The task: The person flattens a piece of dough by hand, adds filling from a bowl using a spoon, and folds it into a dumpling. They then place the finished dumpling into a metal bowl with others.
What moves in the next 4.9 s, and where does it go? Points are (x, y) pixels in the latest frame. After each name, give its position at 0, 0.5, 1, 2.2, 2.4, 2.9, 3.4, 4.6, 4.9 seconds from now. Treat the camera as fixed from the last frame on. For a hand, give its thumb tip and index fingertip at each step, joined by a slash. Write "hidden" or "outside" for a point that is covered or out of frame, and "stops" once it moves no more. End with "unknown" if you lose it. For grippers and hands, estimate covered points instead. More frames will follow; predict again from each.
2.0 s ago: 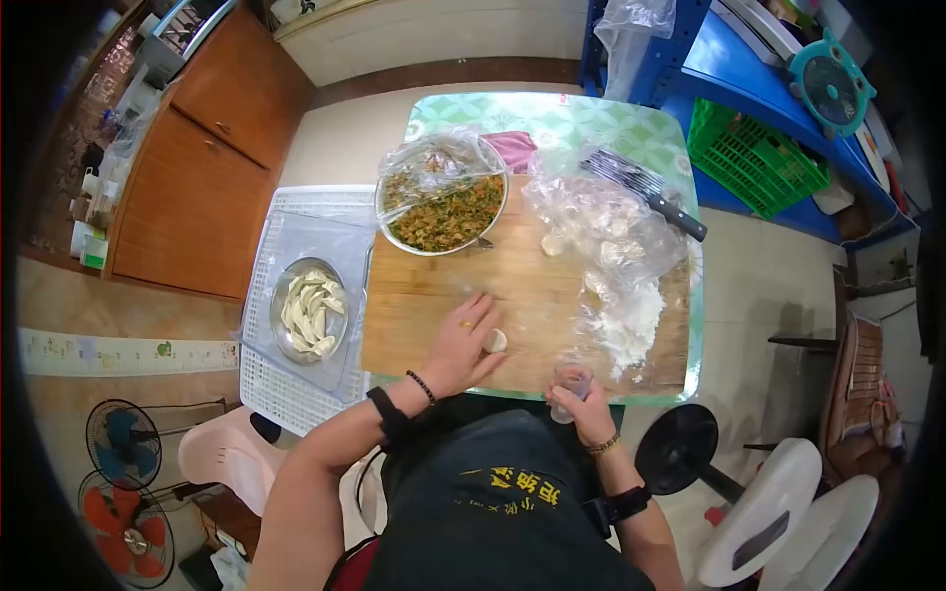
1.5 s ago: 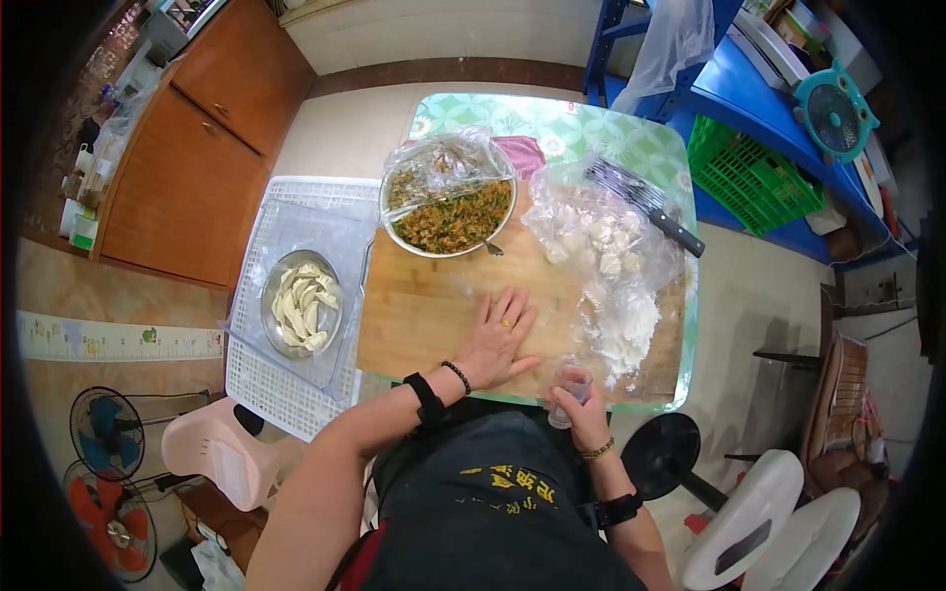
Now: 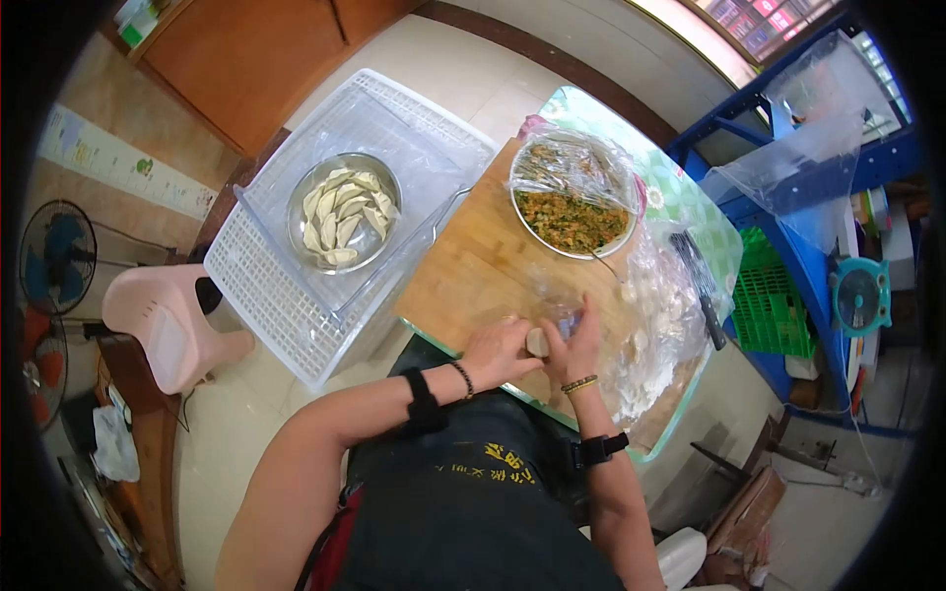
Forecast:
round piece of white dough: (537, 343) (552, 347) (557, 353) (554, 350) (562, 345) (551, 341) (542, 338) (565, 353) (560, 352)
small clear plastic bottle: (560, 315) (559, 347) (583, 345) (575, 332) (591, 327) (556, 336) hidden (593, 335) (576, 356)
left hand: (534, 356)/(530, 329) (532, 360)/(540, 341) (543, 356)/(549, 342) (540, 403)/(553, 388) (545, 406)/(567, 378) (522, 418)/(537, 381) (527, 415)/(541, 374) (543, 403)/(558, 361) (531, 426)/(550, 387)
right hand: (537, 328)/(576, 294) (537, 358)/(573, 327) (570, 358)/(600, 325) (561, 338)/(600, 307) (577, 330)/(616, 303) (542, 346)/(574, 310) (547, 353)/(570, 315) (586, 341)/(622, 310) (558, 363)/(589, 332)

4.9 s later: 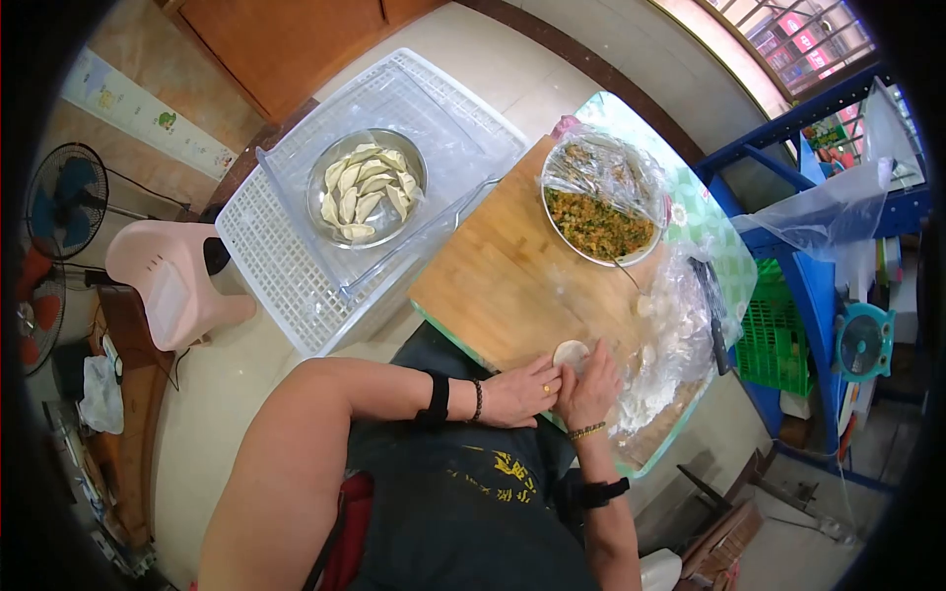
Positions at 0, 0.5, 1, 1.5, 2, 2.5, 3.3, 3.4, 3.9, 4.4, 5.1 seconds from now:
round piece of white dough: (571, 356) (561, 351) (563, 354) (559, 354) (552, 351) (541, 346) (572, 356) (569, 353) (563, 352) (551, 346) (550, 340)
small clear plastic bottle: (585, 362) (593, 348) (600, 334) (601, 326) (587, 322) (569, 320) (613, 333) (616, 334) (601, 328) (579, 331) (590, 316)
left hand: (530, 427)/(555, 390) (531, 426)/(554, 390) (535, 420)/(551, 384) (527, 418)/(547, 379) (521, 418)/(544, 383) (517, 411)/(538, 372) (539, 425)/(557, 387) (540, 423)/(551, 383) (537, 423)/(555, 383) (528, 419)/(548, 378) (533, 405)/(546, 361)
right hand: (567, 367)/(601, 339) (551, 363)/(581, 330) (584, 343)/(625, 315) (586, 328)/(629, 306) (572, 328)/(616, 301) (554, 332)/(593, 302) (598, 332)/(640, 315) (600, 336)/(640, 316) (588, 328)/(627, 309) (565, 335)/(604, 310) (572, 320)/(617, 296)

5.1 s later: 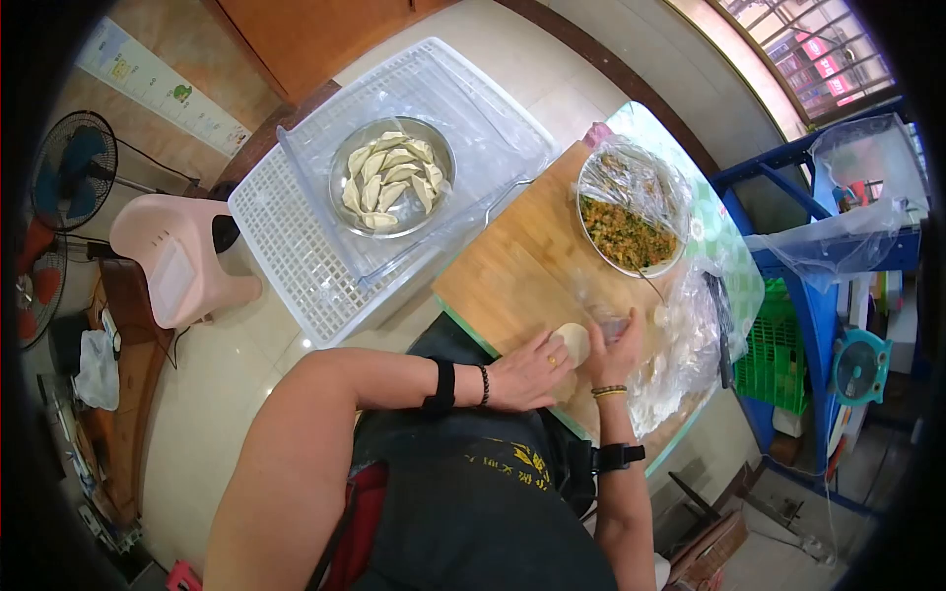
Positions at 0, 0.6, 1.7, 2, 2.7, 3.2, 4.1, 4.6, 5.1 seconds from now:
small clear plastic bottle: (609, 324) (606, 355) (615, 329) (617, 322) (619, 325) (607, 339) (619, 347) (620, 345) (605, 334)
left hand: (550, 407)/(566, 365) (540, 422)/(565, 392) (542, 413)/(561, 379) (554, 401)/(566, 365) (555, 389)/(563, 348) (544, 415)/(565, 381) (555, 405)/(574, 368) (548, 422)/(570, 387) (545, 414)/(561, 380)
right hand: (592, 325)/(636, 306) (591, 350)/(633, 332) (567, 353)/(598, 324) (606, 323)/(646, 303) (606, 326)/(646, 304) (594, 339)/(637, 318) (609, 354)/(645, 335) (606, 342)/(652, 330) (593, 337)/(635, 319)

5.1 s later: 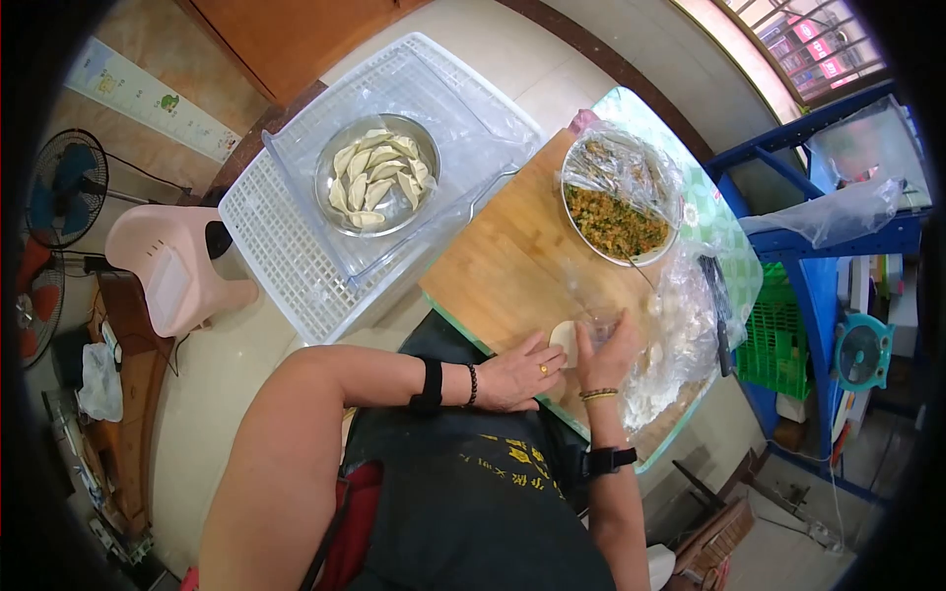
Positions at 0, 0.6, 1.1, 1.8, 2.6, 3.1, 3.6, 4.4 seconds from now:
round piece of white dough: (566, 343) (555, 332) (578, 343) (568, 336) (562, 341) (581, 361) (575, 363) (570, 352)
small clear plastic bottle: (597, 325) (586, 309) (593, 355) (578, 346) (600, 312) (593, 376) (625, 357) (586, 357)
left hand: (538, 409)/(553, 374) (538, 398)/(554, 359) (543, 416)/(569, 382) (533, 410)/(556, 375) (536, 398)/(551, 360) (539, 420)/(561, 392) (539, 417)/(560, 389) (533, 416)/(553, 392)
right hand: (585, 329)/(628, 308) (574, 319)/(614, 291) (583, 360)/(616, 332) (564, 349)/(597, 321) (584, 314)/(630, 294) (581, 380)/(612, 354) (608, 357)/(646, 343) (571, 356)/(611, 326)

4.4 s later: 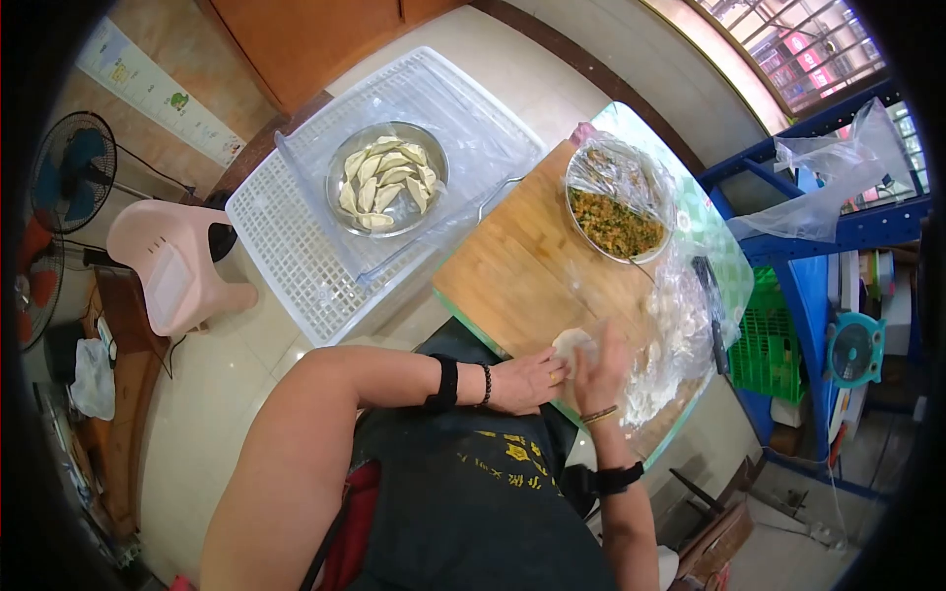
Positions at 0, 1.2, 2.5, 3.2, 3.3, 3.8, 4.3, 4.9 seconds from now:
round piece of white dough: (573, 347) (566, 340) (576, 341) (572, 326) (580, 336) (577, 339) (566, 329) (575, 336)
small clear plastic bottle: (590, 352) (609, 321) (626, 336) (626, 326) (615, 331) (620, 322) (605, 312) (598, 332)
left hand: (539, 410)/(558, 386) (541, 398)/(553, 369) (546, 402)/(561, 372) (555, 379)/(565, 344) (556, 386)/(570, 351) (544, 401)/(566, 368) (551, 392)/(561, 355) (544, 404)/(565, 371)
right hand: (575, 351)/(612, 321) (592, 323)/(630, 300) (608, 331)/(645, 320) (608, 324)/(644, 311) (603, 340)/(638, 318) (605, 319)/(644, 304) (590, 315)/(629, 296) (583, 331)/(621, 311)

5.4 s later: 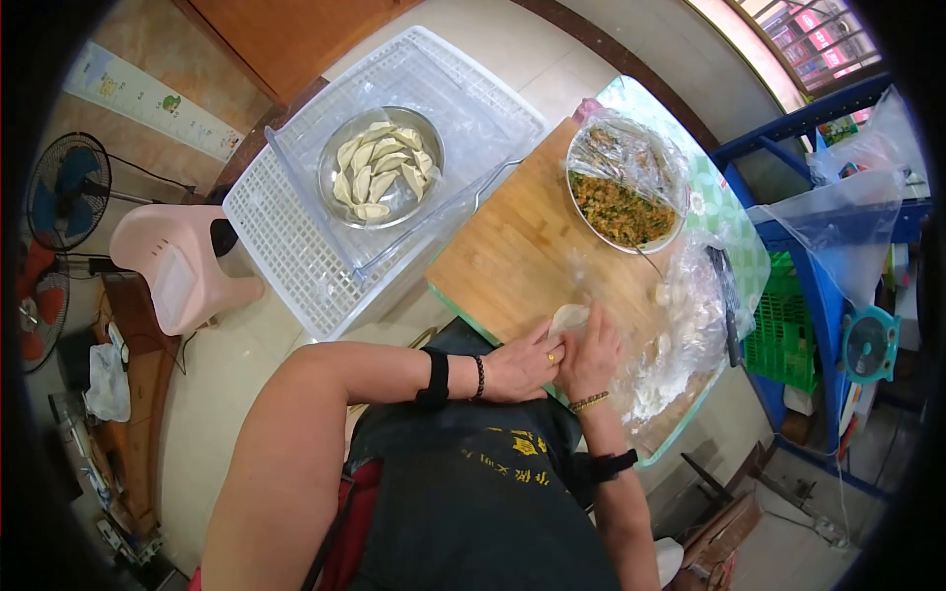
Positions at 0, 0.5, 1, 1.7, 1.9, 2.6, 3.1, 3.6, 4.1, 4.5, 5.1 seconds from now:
round piece of white dough: (571, 322) (581, 336) (577, 334) (569, 330) (563, 320) (576, 333) (573, 334) (573, 327) (580, 342) (570, 324) (585, 340)
small clear plastic bottle: (581, 331) (618, 330) (630, 318) (627, 312) (576, 327) (589, 345) (596, 333) (632, 325) (621, 322) (588, 322) (605, 346)
left hand: (542, 396)/(559, 361) (552, 389)/(569, 353) (545, 399)/(564, 364) (542, 396)/(567, 361) (531, 393)/(554, 359) (538, 405)/(564, 374) (541, 398)/(560, 368) (553, 378)/(567, 342) (545, 405)/(569, 373) (540, 391)/(559, 359) (548, 398)/(570, 376)
right hand: (570, 334)/(596, 300) (607, 337)/(642, 311) (613, 317)/(652, 300) (612, 303)/(653, 287) (560, 333)/(593, 299) (573, 348)/(614, 317) (582, 332)/(625, 307) (617, 324)/(658, 307) (607, 323)/(650, 306) (578, 321)/(617, 294) (598, 350)/(625, 317)

